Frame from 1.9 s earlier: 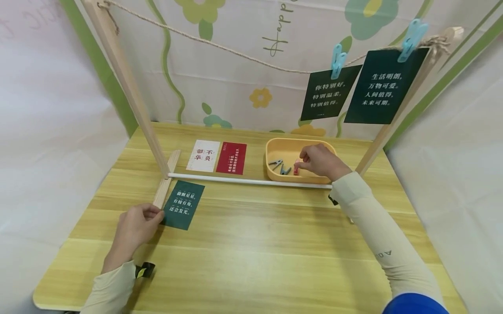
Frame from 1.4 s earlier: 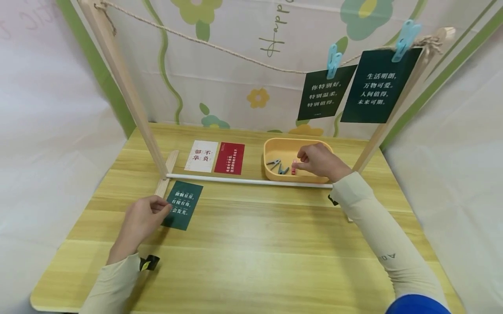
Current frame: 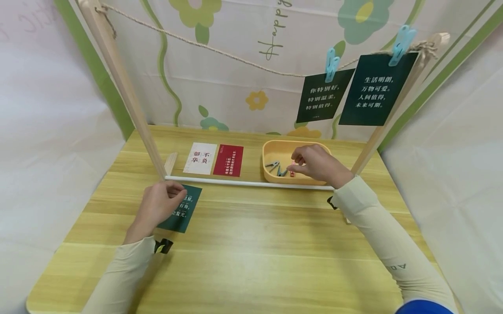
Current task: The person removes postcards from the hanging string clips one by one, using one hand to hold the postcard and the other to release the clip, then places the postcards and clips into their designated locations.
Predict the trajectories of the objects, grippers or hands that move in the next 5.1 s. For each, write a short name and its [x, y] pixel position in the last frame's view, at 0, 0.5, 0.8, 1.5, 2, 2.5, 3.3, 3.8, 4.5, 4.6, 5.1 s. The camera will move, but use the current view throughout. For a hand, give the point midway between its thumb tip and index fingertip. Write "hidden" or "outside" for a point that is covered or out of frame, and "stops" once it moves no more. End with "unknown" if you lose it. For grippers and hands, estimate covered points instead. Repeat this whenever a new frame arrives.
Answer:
left hand: [183, 194] [189, 190] [191, 188] [201, 181] [208, 176] [215, 172] [230, 165] [239, 160] [250, 152] [253, 150] [262, 144]
right hand: [291, 167] [293, 167] [295, 167] [300, 164] [304, 161] [306, 157] [316, 144] [324, 138] [338, 121] [339, 119] [344, 107]

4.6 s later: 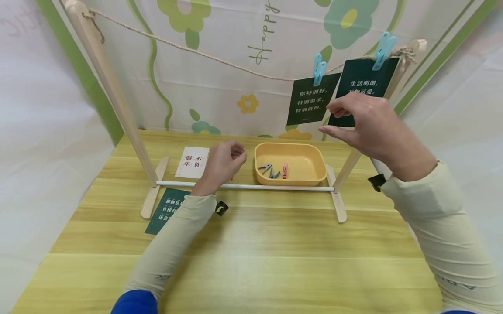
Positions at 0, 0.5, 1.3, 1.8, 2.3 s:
left hand: [245, 153] [254, 147] [269, 134] [280, 128] [286, 123]
right hand: [327, 121] [331, 109] [337, 89] [337, 77] [332, 69]

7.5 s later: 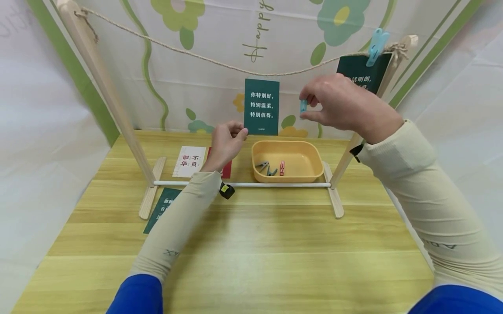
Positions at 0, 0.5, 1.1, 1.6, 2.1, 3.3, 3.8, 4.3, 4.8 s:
dark green postcard with three lines of white text: [262, 107] [256, 112] [252, 118] [249, 123] [245, 130] [233, 146] [228, 153] [223, 162] [216, 169]
light blue clothespin: [303, 106] [301, 116] [301, 125] [300, 131] [301, 136] [296, 151] [295, 154] stops
left hand: [246, 130] [241, 134] [236, 140] [233, 144] [229, 150] [217, 165] [211, 172] [206, 181] [200, 190]
right hand: [303, 110] [301, 119] [301, 128] [301, 133] [303, 137] [296, 154] [294, 156] stops

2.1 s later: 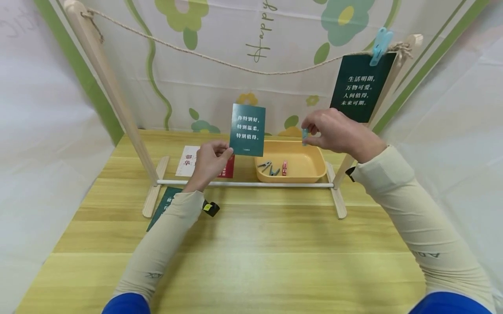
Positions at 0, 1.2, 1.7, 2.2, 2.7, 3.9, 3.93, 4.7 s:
dark green postcard with three lines of white text: [248, 130] [236, 146] [231, 153] [226, 162] [219, 169] [214, 197] [214, 198] [211, 206]
light blue clothespin: [304, 136] [298, 151] [298, 154] [299, 156] [298, 156] [296, 158] stops
left hand: [231, 150] [220, 165] [214, 172] [208, 180] [203, 189] [194, 217] [194, 218] [193, 225]
right hand: [305, 137] [298, 154] [297, 156] stops

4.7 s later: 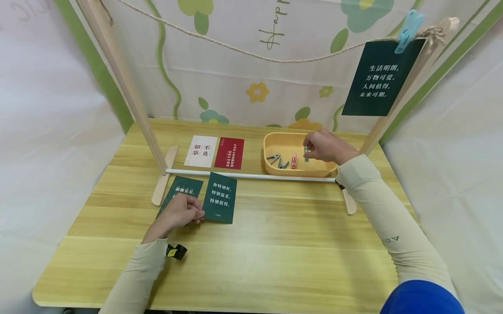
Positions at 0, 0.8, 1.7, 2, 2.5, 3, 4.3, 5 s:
dark green postcard with three lines of white text: [219, 198] [218, 203] [222, 208] stops
light blue clothespin: [307, 154] [305, 156] [306, 167] stops
left hand: [201, 216] [199, 225] [206, 206] [209, 203] [214, 195] [219, 187] [233, 167] [241, 159]
right hand: [306, 152] [304, 155] [305, 152] [304, 151] [303, 149] [305, 147] [313, 141] [321, 136]

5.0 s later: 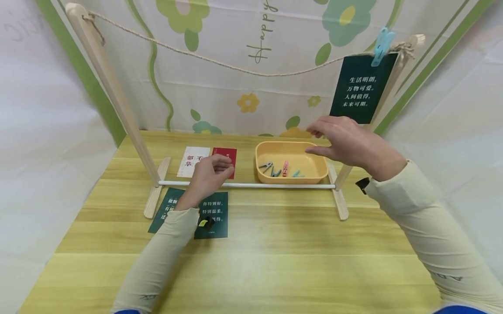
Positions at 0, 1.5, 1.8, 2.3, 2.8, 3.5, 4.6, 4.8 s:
left hand: [232, 167] [254, 159] [258, 158] [268, 153] [278, 145] [294, 141] [314, 132] [317, 132]
right hand: [308, 144] [330, 131] [335, 128] [344, 121] [350, 114] [362, 101] [389, 68] [392, 65]

